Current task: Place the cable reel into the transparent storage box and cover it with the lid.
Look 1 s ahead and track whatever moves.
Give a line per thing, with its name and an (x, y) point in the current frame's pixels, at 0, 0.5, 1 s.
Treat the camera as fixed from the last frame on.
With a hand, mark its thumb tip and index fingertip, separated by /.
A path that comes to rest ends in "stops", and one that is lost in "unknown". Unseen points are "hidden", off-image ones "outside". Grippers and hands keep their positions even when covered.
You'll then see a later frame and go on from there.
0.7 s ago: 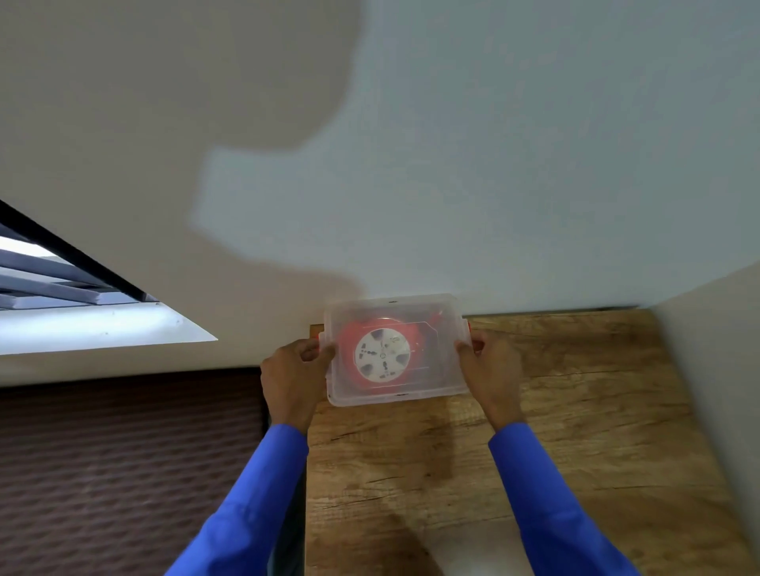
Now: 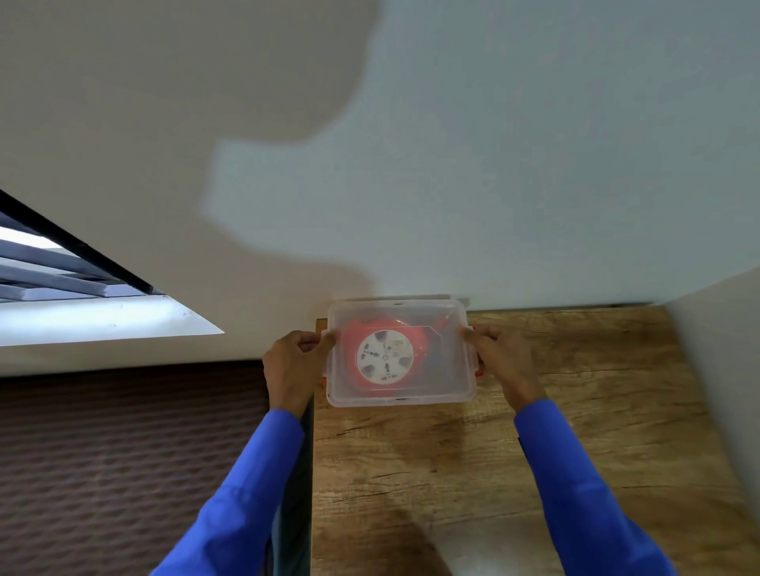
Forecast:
left hand: (333, 333)/(322, 338) (333, 308)/(332, 306) (329, 324)/(322, 325)
right hand: (464, 328)/(464, 338) (455, 302)/(450, 311) (457, 319)/(451, 321)

